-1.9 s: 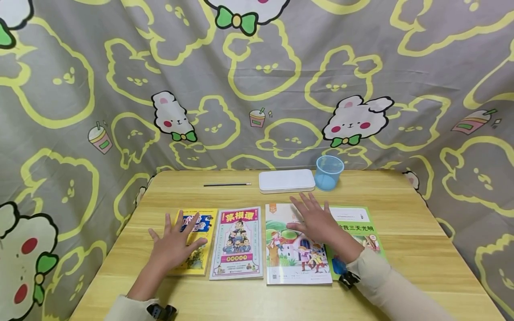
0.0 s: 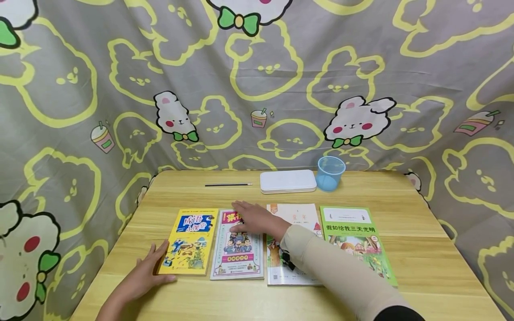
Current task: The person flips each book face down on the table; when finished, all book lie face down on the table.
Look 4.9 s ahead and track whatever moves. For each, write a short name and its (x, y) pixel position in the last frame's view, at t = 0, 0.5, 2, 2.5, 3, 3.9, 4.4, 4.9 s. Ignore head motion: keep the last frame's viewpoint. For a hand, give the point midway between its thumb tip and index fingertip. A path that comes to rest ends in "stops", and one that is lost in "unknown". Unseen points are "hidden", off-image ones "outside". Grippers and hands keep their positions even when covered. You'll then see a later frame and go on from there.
left hand: (171, 261) (171, 260) (171, 260) (171, 261) (170, 258) (166, 251) (167, 247) (170, 248)
right hand: (230, 218) (218, 216) (212, 218) stops

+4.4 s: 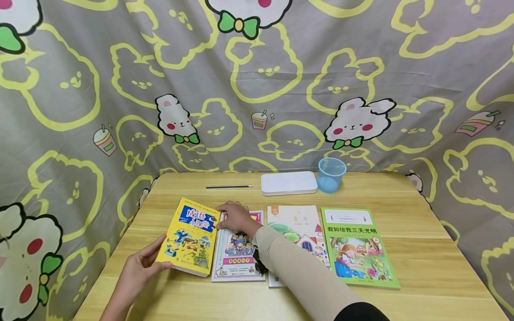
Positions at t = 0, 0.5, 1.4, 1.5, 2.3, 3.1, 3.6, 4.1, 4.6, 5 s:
left hand: (168, 249) (171, 250) (176, 248) (176, 248) (180, 248) (179, 252) (189, 252) (193, 254) (197, 257) (200, 260)
right hand: (214, 219) (213, 219) (203, 212) (201, 211) (192, 196) (190, 200) (196, 201) (204, 204) (208, 208) (211, 211)

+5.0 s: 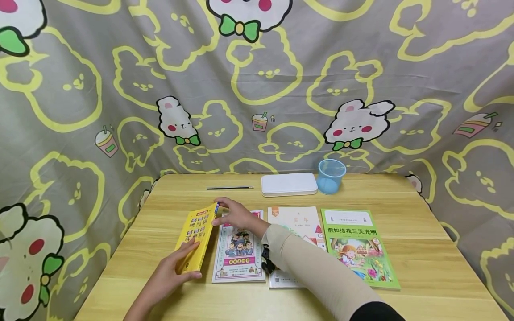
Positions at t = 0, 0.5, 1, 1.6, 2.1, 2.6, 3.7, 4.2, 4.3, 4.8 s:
right hand: (212, 212) (213, 215) (214, 219) (214, 222) (215, 222) (216, 222) (245, 219) (254, 219) stops

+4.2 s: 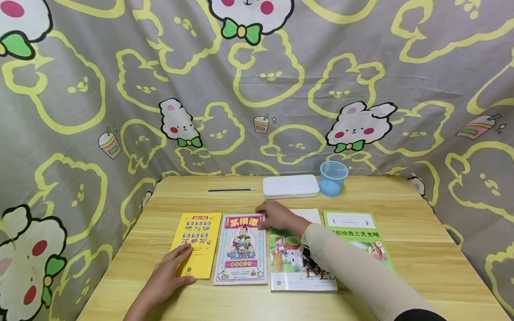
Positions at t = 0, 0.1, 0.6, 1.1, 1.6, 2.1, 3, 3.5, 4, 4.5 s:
left hand: (193, 264) (193, 264) (193, 265) (194, 266) (212, 264) (219, 268) (221, 268) (221, 264) (222, 260) (221, 256)

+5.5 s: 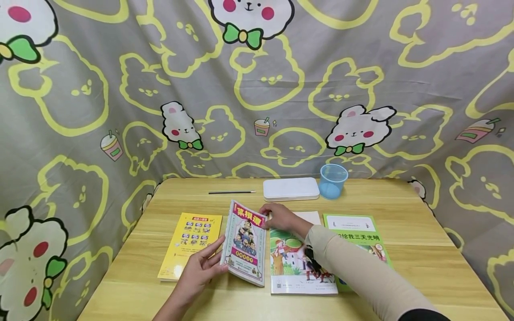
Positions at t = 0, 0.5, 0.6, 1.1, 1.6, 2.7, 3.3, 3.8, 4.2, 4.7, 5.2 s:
pale blue book with pink title: (245, 243) (245, 242) (245, 242) (243, 242) (241, 241) (233, 239) (237, 238) (242, 240) (243, 242) (245, 245) (247, 249)
left hand: (226, 253) (227, 252) (227, 252) (226, 254) (228, 255) (233, 254) (238, 254) (240, 269) (243, 272) (247, 276) (250, 280)
right hand: (259, 223) (257, 222) (256, 220) (246, 214) (237, 205) (236, 202) (243, 204) (249, 207) (253, 209) (257, 213) (261, 218)

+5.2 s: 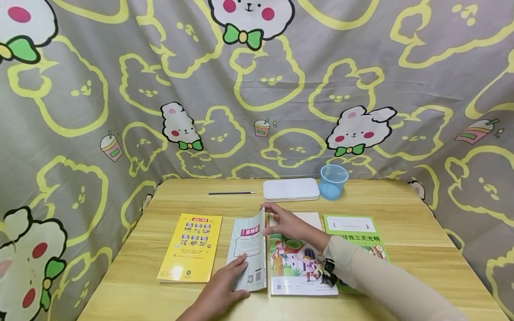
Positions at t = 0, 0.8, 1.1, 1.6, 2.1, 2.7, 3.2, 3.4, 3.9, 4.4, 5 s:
left hand: (250, 281) (243, 279) (240, 278) (238, 277) unknown
right hand: (261, 219) (265, 224) (263, 225) (261, 227) (260, 228) (263, 225) (277, 222) (286, 221) (302, 221) (313, 220) (313, 220)

